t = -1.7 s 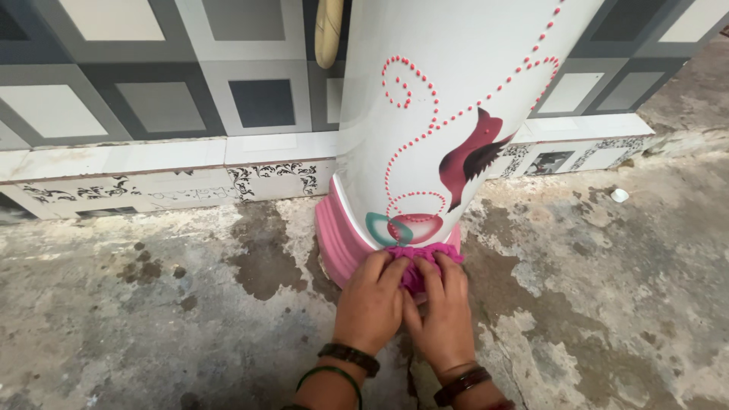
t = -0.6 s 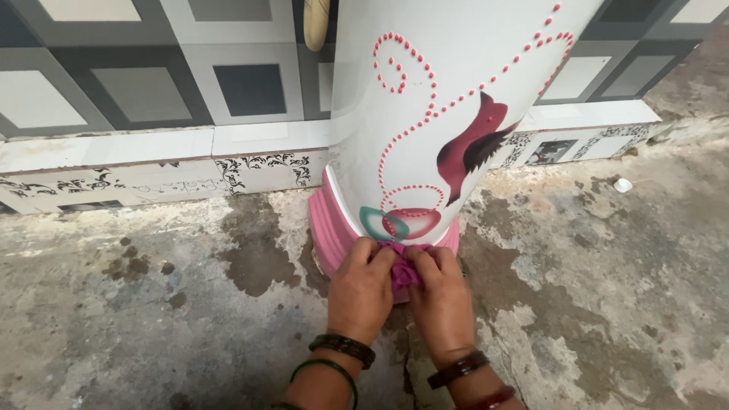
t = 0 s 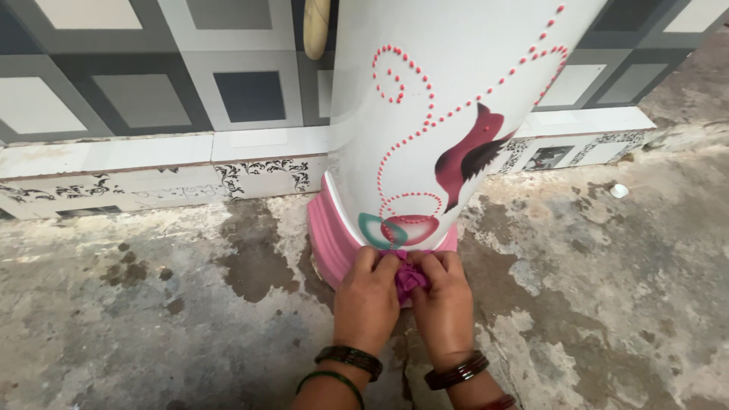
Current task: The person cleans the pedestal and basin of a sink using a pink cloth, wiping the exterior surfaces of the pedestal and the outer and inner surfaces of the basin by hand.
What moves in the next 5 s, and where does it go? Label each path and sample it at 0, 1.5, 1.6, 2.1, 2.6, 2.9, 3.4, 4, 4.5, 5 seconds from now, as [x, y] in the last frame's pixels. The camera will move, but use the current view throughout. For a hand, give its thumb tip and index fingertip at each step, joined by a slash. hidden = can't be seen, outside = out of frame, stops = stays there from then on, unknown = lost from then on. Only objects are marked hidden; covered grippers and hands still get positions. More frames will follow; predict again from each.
pink cloth: [407, 274] [443, 272] [443, 269] [417, 261] [424, 273] [404, 284] [381, 276] [378, 265] [385, 268] [367, 273]
left hand: [393, 272]/[398, 264] [421, 290]/[429, 266] [422, 288]/[430, 264] [394, 270]/[398, 260] [405, 276]/[411, 268] [384, 280]/[390, 269] [360, 268]/[367, 258] [374, 264]/[361, 249] [362, 266]/[363, 251] [358, 272]/[356, 266]
right hand: [417, 283]/[413, 258] [443, 278]/[449, 254] [444, 277]/[450, 253] [423, 274]/[427, 255] [429, 283]/[426, 261] [418, 292]/[410, 273] [394, 284]/[393, 265] [391, 275]/[391, 255] [388, 282]/[405, 269] [380, 296]/[377, 271]

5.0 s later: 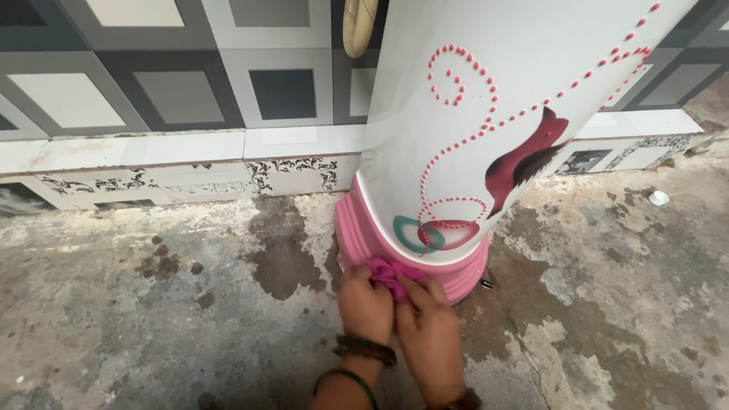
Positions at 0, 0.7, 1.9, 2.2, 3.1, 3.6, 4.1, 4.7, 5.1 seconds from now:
pink cloth: [390, 276] [370, 260] [408, 284] [375, 261] [468, 270] [477, 261] [460, 292] [457, 296] [427, 296]
left hand: [379, 274]/[377, 267] [364, 265]/[360, 255] [393, 285]/[391, 275] [366, 261]/[364, 252] [459, 276]/[450, 270] [463, 270]/[463, 264] [445, 292]/[446, 287] [443, 300]/[441, 291] [408, 294]/[411, 288]
right hand: [405, 301]/[402, 275] [381, 309]/[377, 265] [418, 301]/[418, 287] [384, 305]/[387, 271] [467, 287]/[483, 259] [472, 273]/[482, 257] [451, 301]/[462, 292] [454, 306]/[464, 296] [422, 307]/[432, 300]

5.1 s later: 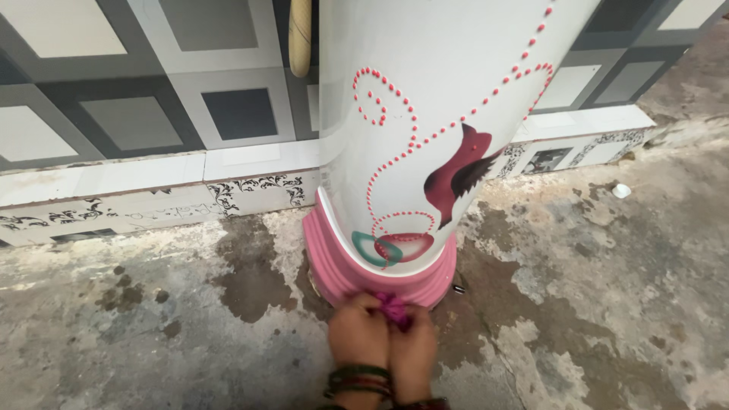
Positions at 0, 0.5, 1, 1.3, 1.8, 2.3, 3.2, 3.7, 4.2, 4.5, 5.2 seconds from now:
pink cloth: [393, 307] [431, 284] [406, 272] [433, 222] [436, 226] [464, 164] outside outside outside outside outside
left hand: [373, 308]/[375, 301] [412, 291]/[413, 284] [385, 279]/[383, 269] [412, 237]/[411, 228] [417, 234]/[419, 226] [437, 177]/[434, 166] outside outside outside outside outside
right hand: [390, 319]/[400, 310] [432, 293]/[440, 280] [415, 281]/[420, 262] [442, 238]/[447, 217] [441, 236]/[446, 221] [471, 178]/[478, 156] outside outside outside outside outside

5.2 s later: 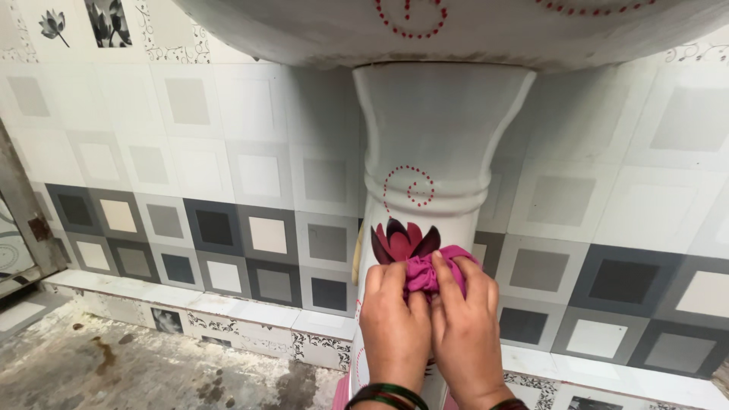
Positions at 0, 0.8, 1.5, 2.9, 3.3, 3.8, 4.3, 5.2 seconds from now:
pink cloth: [431, 272] [438, 244] [442, 201] [437, 208] [444, 172] [479, 134] [452, 133] [435, 136]
left hand: [414, 285]/[406, 261] [421, 259]/[417, 235] [450, 228]/[455, 191] [445, 255]/[452, 220] [456, 220]/[472, 180] [487, 185]/[502, 145] [462, 188]/[485, 131] [432, 198]/[408, 146]
right hand: [434, 296]/[434, 253] [440, 267]/[443, 225] [455, 231]/[470, 184] [453, 242]/[477, 194] [471, 199]/[488, 156] [500, 154]/[518, 125] [491, 162]/[516, 110] [426, 179]/[437, 118]

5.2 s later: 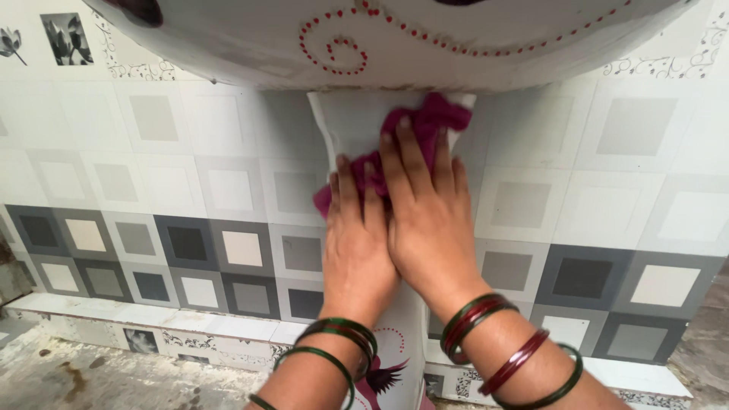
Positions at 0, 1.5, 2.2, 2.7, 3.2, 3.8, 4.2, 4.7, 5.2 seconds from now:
pink cloth: [393, 154] [386, 278] [379, 252] [406, 242] [415, 256] [413, 256] [420, 292] [420, 283] [421, 260]
left hand: [394, 212]/[369, 163] [385, 316]/[402, 275] [396, 289]/[406, 253] [410, 267]/[419, 230] [404, 281]/[412, 256] [418, 286]/[418, 255] [425, 319]/[426, 293] [418, 311]/[423, 281] [405, 295]/[409, 268]
right hand: [386, 195]/[393, 137] [406, 306]/[426, 263] [411, 274]/[429, 236] [425, 263]/[438, 219] [432, 274]/[441, 226] [428, 288]/[435, 237] [427, 321]/[437, 272] [424, 313]/[435, 265] [420, 299]/[430, 247]

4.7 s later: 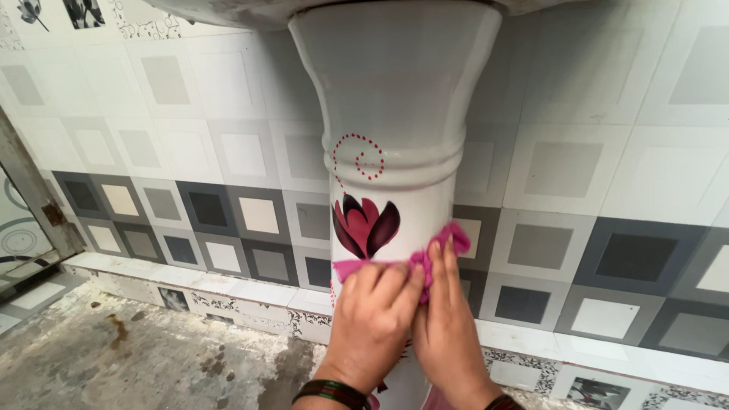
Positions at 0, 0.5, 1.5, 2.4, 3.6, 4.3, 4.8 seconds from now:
pink cloth: [415, 264] [414, 237] [463, 75] [457, 37] [584, 23] hidden hidden
left hand: [408, 297]/[414, 262] [391, 277]/[397, 246] [444, 131]/[457, 118] [446, 124]/[482, 36] [532, 112]/[561, 53] unknown
right hand: [422, 299]/[436, 243] [413, 282]/[426, 222] [458, 123]/[499, 51] [479, 86]/[515, 3] [576, 64]/[554, 20] unknown

